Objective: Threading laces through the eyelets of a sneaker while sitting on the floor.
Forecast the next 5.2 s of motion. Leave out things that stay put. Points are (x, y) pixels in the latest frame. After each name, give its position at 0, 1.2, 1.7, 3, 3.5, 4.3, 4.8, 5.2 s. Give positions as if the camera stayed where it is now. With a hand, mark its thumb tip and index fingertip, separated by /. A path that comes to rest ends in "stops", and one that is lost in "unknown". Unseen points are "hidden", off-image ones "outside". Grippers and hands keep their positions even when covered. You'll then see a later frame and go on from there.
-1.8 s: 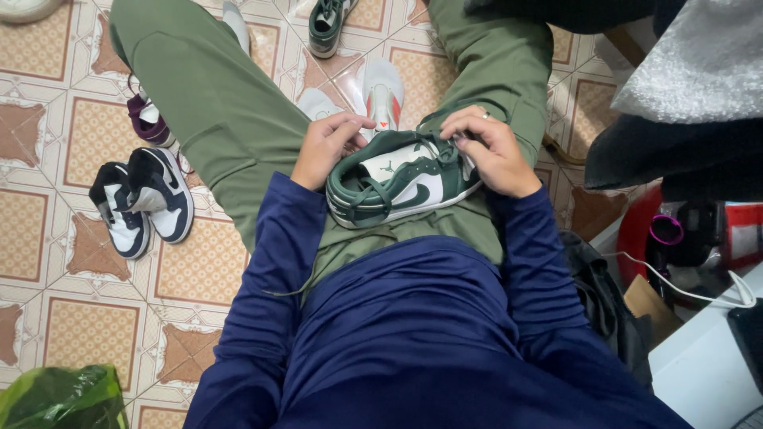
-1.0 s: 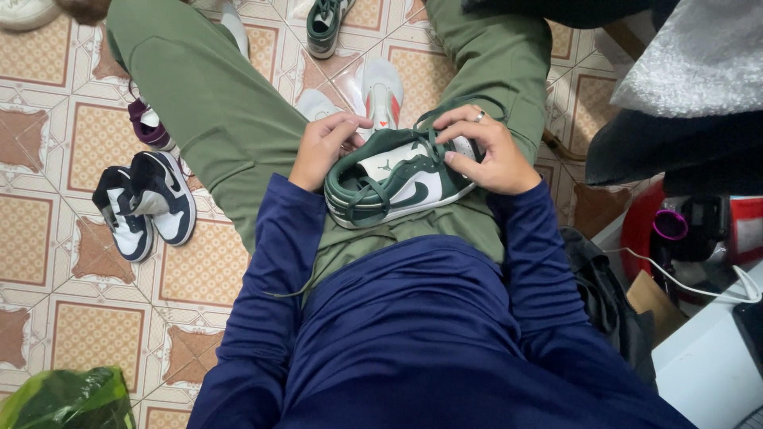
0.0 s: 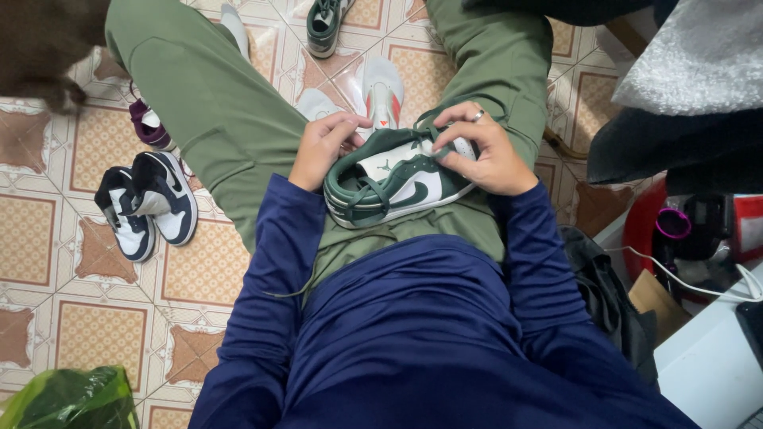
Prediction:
right hand: (435, 156)/(435, 148) (443, 141)/(449, 146) (446, 133)/(452, 139) (445, 126)/(450, 129) (447, 132)/(451, 133) (443, 143)/(439, 136) (438, 137)/(444, 136) (442, 133)/(447, 135)

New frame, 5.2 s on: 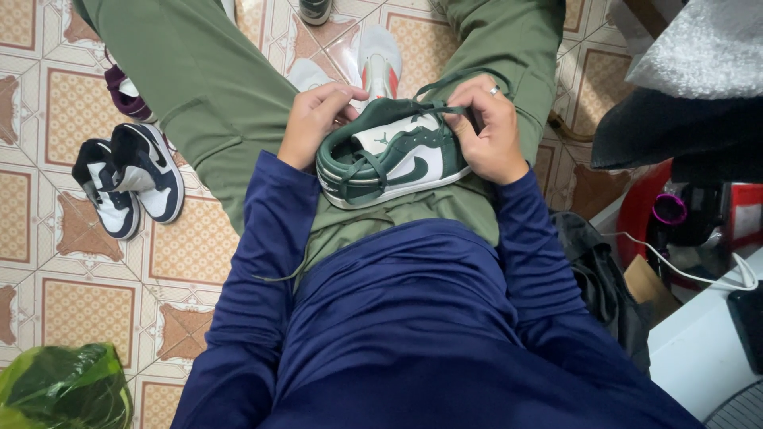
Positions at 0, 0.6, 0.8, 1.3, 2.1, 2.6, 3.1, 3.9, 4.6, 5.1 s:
dark green shoelace: (444, 111) (445, 111) (447, 109) (442, 115) (444, 121) (434, 112) (437, 116) (437, 122) (432, 133) (442, 138)
left hand: (345, 93)/(363, 97) (346, 92)/(360, 95) (348, 94)/(360, 94) (352, 97)/(364, 99) (350, 96)/(363, 100) (349, 96)/(362, 98) (352, 101)/(364, 103) (369, 132)/(384, 121) (375, 139)/(382, 121) (376, 151)/(385, 126)
right hand: (445, 112)/(451, 114) (447, 109)/(452, 116) (448, 108)/(452, 116) (445, 145)/(445, 124) (452, 128)/(444, 125) (443, 117)/(433, 103) (442, 107)/(433, 107) (459, 113)/(443, 119) (446, 170)/(452, 175) (456, 146)/(457, 147)

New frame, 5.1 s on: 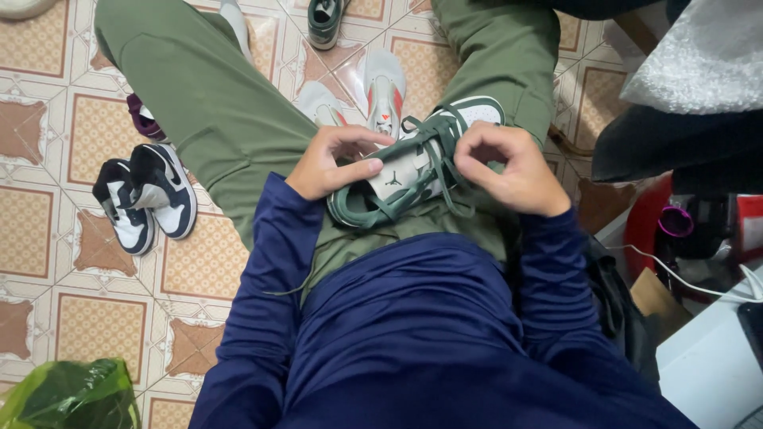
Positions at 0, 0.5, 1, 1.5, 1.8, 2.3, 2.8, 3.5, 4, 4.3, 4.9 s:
dark green shoelace: (444, 155) (433, 155) (465, 176) (447, 159) (449, 153) (431, 145) (449, 146) (448, 173) (435, 157) (421, 138) (439, 150)
left hand: (381, 168)/(389, 144) (383, 178)/(388, 145) (377, 160)/(387, 135) (374, 142)/(375, 122) (375, 138)/(374, 119) (373, 136)/(373, 119) (375, 139)/(373, 119) (377, 143)/(374, 117) (374, 137)/(369, 117) stops
right hand: (457, 163)/(458, 163) (432, 155)/(438, 160) (587, 262)/(589, 258) (545, 165)/(520, 165) (470, 133)/(467, 140) (428, 146)/(426, 146) (459, 146)/(457, 156) (522, 259)/(516, 270) (442, 146)/(445, 154) (422, 138)/(425, 133) (436, 144)/(437, 156)

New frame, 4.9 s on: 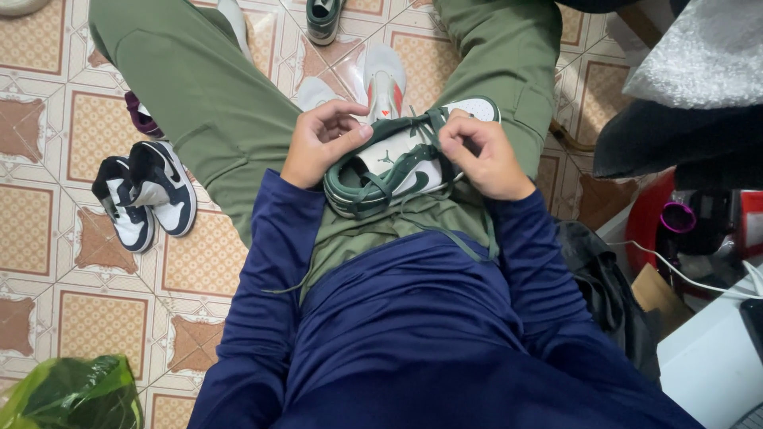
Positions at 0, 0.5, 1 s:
dark green shoelace: (439, 145) (439, 154) (458, 151)
right hand: (436, 140)/(438, 152) (442, 171)/(450, 177) (492, 102)/(487, 118)

